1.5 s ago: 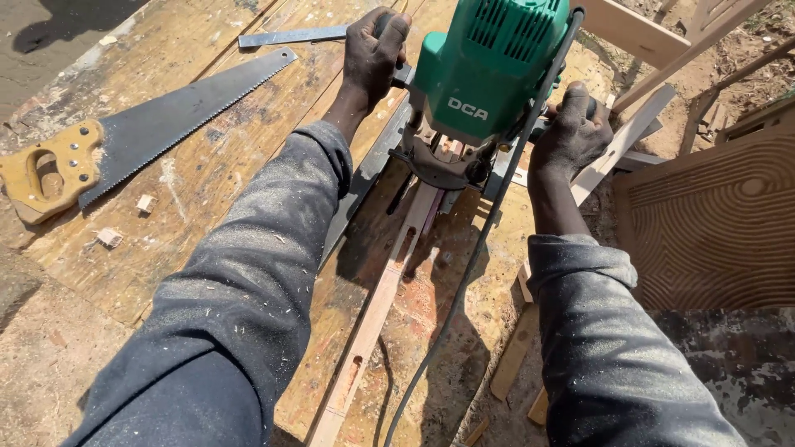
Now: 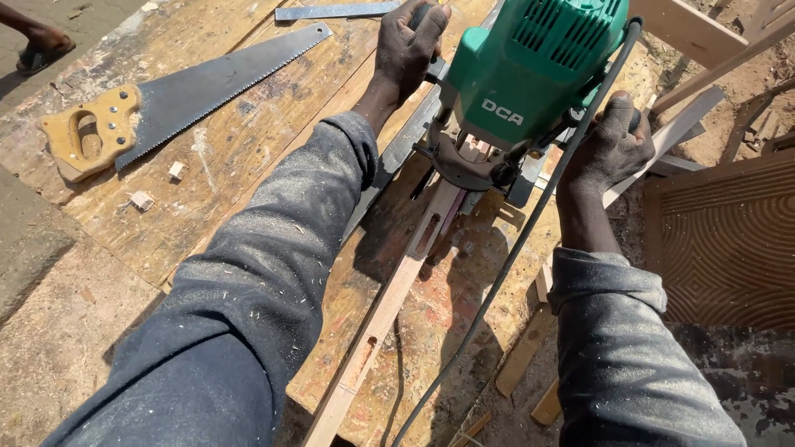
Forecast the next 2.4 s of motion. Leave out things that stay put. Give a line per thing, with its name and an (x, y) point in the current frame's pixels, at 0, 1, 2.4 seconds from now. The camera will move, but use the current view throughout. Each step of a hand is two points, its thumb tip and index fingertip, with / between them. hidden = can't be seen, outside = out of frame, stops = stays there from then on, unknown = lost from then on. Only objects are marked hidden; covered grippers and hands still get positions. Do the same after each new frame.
left hand: (448, 12)/(442, 29) (448, 11)/(445, 30) (447, 12)/outside

